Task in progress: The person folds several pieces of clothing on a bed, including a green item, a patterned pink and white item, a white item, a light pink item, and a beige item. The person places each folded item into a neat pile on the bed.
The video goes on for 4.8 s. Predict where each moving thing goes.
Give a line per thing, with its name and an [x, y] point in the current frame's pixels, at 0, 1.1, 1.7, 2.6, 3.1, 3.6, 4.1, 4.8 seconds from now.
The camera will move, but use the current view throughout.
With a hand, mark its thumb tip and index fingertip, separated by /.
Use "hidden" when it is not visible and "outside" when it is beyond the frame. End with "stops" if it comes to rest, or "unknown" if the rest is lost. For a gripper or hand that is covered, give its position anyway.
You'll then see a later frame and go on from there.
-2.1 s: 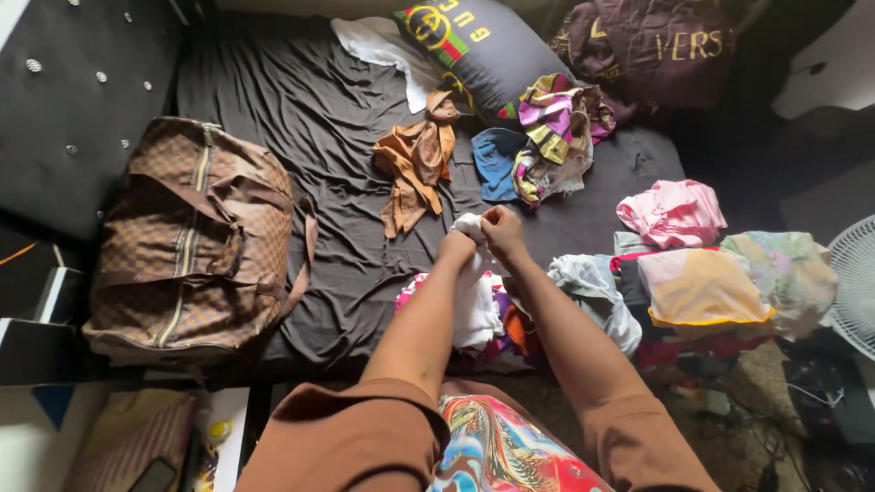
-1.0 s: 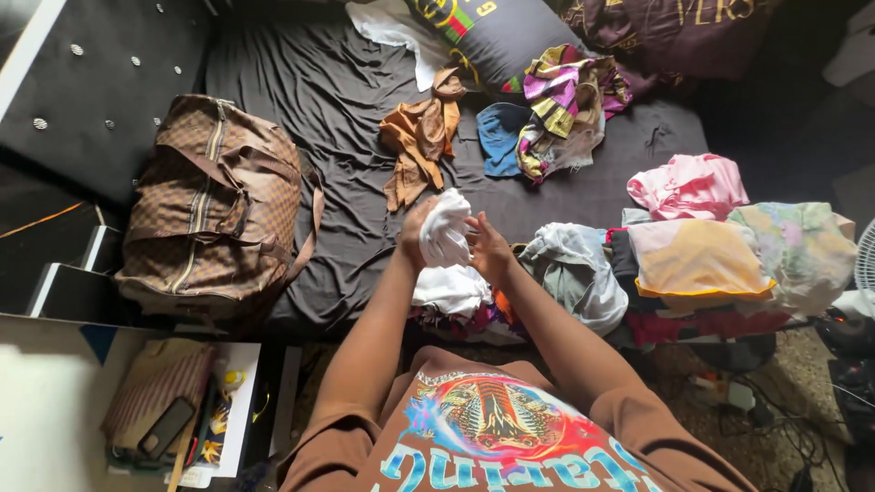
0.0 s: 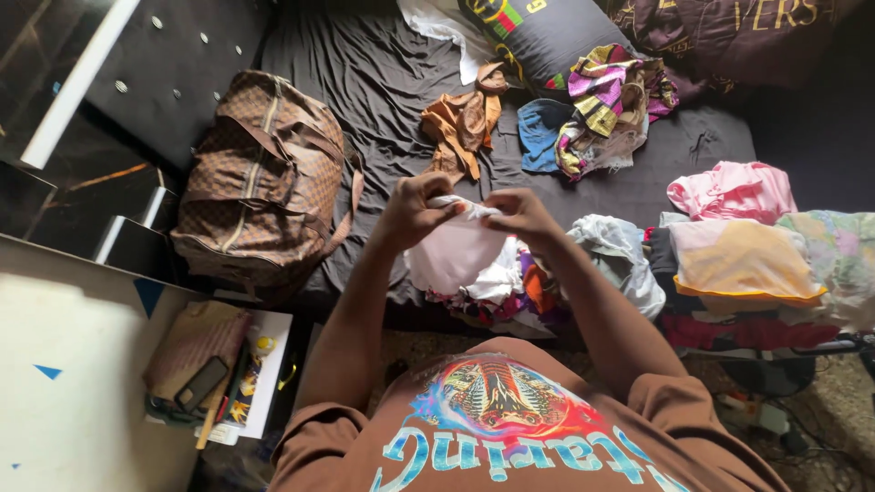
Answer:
white garment: [455, 243] [402, 268] [421, 232] [479, 200] [438, 196] [446, 181] [439, 158] [444, 190]
left hand: [464, 206]/[450, 206] [378, 243]/[396, 227] [423, 181]/[421, 191] [372, 173]/[372, 145] [386, 154]/[388, 145] [370, 165]/[379, 140] [347, 106]/[354, 107] [362, 165]/[365, 148]
right hand: [485, 227]/[478, 215] [423, 220]/[423, 182] [459, 219]/[434, 229] [513, 186]/[513, 171] [505, 209]/[504, 175] [553, 154]/[547, 136] [523, 168]/[516, 121] [536, 189]/[530, 178]

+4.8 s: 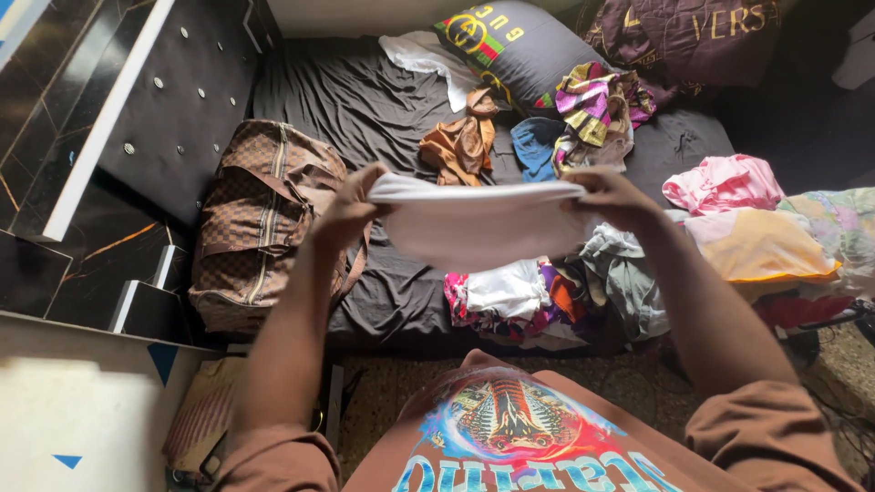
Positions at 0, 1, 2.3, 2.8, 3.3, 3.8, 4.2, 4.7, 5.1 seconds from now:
white garment: [479, 219] [468, 292] [480, 280] [492, 292] [495, 280] [498, 269] [500, 277] [507, 266] [517, 273]
left hand: [399, 206]/[397, 187] [431, 319]/[425, 273] [465, 254]/[479, 242] [475, 262]/[485, 262] [490, 261]/[471, 235] [493, 302]/[491, 266] [484, 302]/[489, 272] [497, 274]/[497, 256] [555, 187]/[551, 171]
right hand: [566, 206]/[557, 196] [511, 322]/[511, 290] [518, 291]/[514, 253] [511, 322]/[506, 297] [518, 296]/[528, 275] [509, 303]/[505, 277] [504, 308]/[504, 281] [499, 274]/[503, 257] [557, 182]/[557, 173]

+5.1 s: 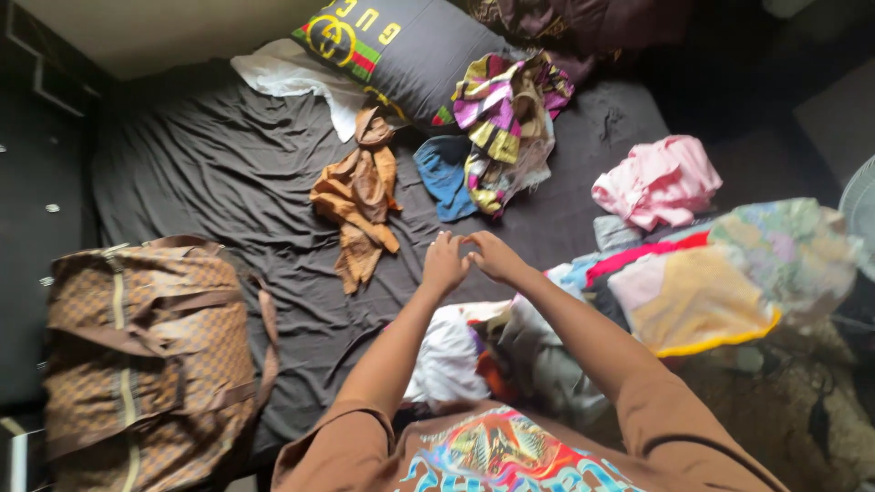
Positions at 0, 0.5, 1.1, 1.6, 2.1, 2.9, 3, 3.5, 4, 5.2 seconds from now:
beige garment: [529, 120] [529, 120] [529, 120] [516, 152] [514, 156] [426, 218] [414, 244] [414, 326] [390, 284] [385, 314]
purple and yellow patterned garment: [492, 116] [492, 116] [488, 100] [472, 129] [468, 140] stops
light blue denim shorts: [529, 168] [529, 168] [529, 168] [537, 198] [539, 195] [509, 195] stops
left hand: [470, 256]/[461, 236] [485, 220]/[475, 197] [485, 204]/[486, 185] [485, 218]/[474, 212] [492, 233]/[486, 222] [421, 230]/[410, 214] [406, 245]/[399, 230] [346, 318]/[352, 309] [284, 287]/[304, 276] [334, 354]/[331, 326]
right hand: [469, 257]/[467, 243] [515, 226]/[508, 206] [493, 217]/[486, 199] [494, 250]/[485, 252] [505, 196]/[515, 189] [466, 252]/[462, 239] [455, 267]/[454, 256] [448, 303]/[440, 280] [457, 248]/[423, 246] [426, 286]/[415, 281]

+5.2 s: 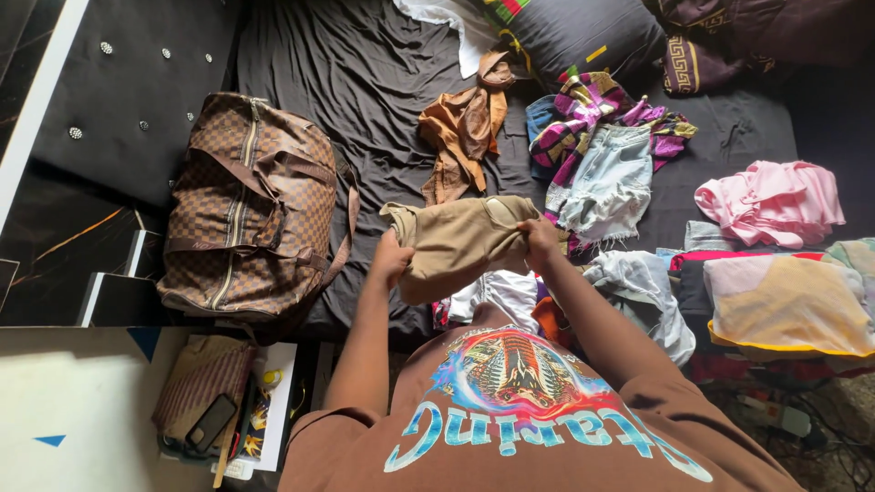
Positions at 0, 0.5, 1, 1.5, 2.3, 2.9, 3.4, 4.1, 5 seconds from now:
beige garment: [462, 243] [462, 236] [476, 267] [472, 299] [494, 290] [483, 286] [496, 285] [495, 289] [462, 293]
left hand: [417, 252]/[422, 228] [441, 237]/[455, 229] [444, 243]/[446, 246] [419, 273]/[464, 258] [469, 285]/[484, 274] [473, 297]/[457, 273] [486, 301]/[451, 273] [489, 323]/[481, 290] [344, 293]/[324, 263]
right hand: [518, 223]/[510, 215] [476, 244]/[474, 227] [498, 290]/[484, 265] [493, 301]/[474, 278] [511, 296]/[506, 276] [500, 313]/[512, 285] [503, 314]/[512, 282] [509, 333]/[501, 296] [361, 293]/[358, 256]

